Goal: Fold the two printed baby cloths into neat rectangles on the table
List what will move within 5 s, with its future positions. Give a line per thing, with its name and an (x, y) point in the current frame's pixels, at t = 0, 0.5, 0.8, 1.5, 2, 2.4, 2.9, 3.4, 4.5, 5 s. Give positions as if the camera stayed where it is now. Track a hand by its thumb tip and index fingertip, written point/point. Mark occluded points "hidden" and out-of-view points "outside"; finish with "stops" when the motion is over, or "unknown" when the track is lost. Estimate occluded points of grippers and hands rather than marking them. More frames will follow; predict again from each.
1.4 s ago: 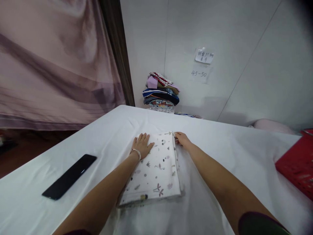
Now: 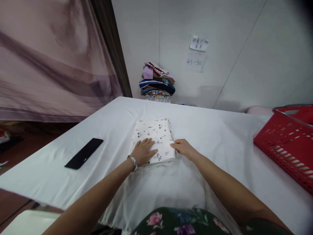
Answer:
folded white printed baby cloth: (153, 140) (153, 141) (152, 142) (153, 142) (151, 144) (150, 143) (149, 145) stops
left hand: (156, 151)/(154, 142) (143, 168)/(145, 153) (137, 165)/(139, 155) (133, 167)/(135, 153) (130, 164)/(131, 154) (127, 165)/(129, 153) (125, 164)/(126, 154) (125, 153)/(130, 144) (136, 138)/(132, 134) (137, 134)/(132, 133)
right hand: (170, 146)/(176, 150) (172, 149)/(177, 155) (173, 153)/(178, 156) (171, 157)/(176, 157) (170, 158)/(172, 155) (168, 160)/(171, 157) (165, 161)/(170, 150) (168, 139)/(170, 142) (166, 135)/(169, 138) (165, 132)/(167, 134)

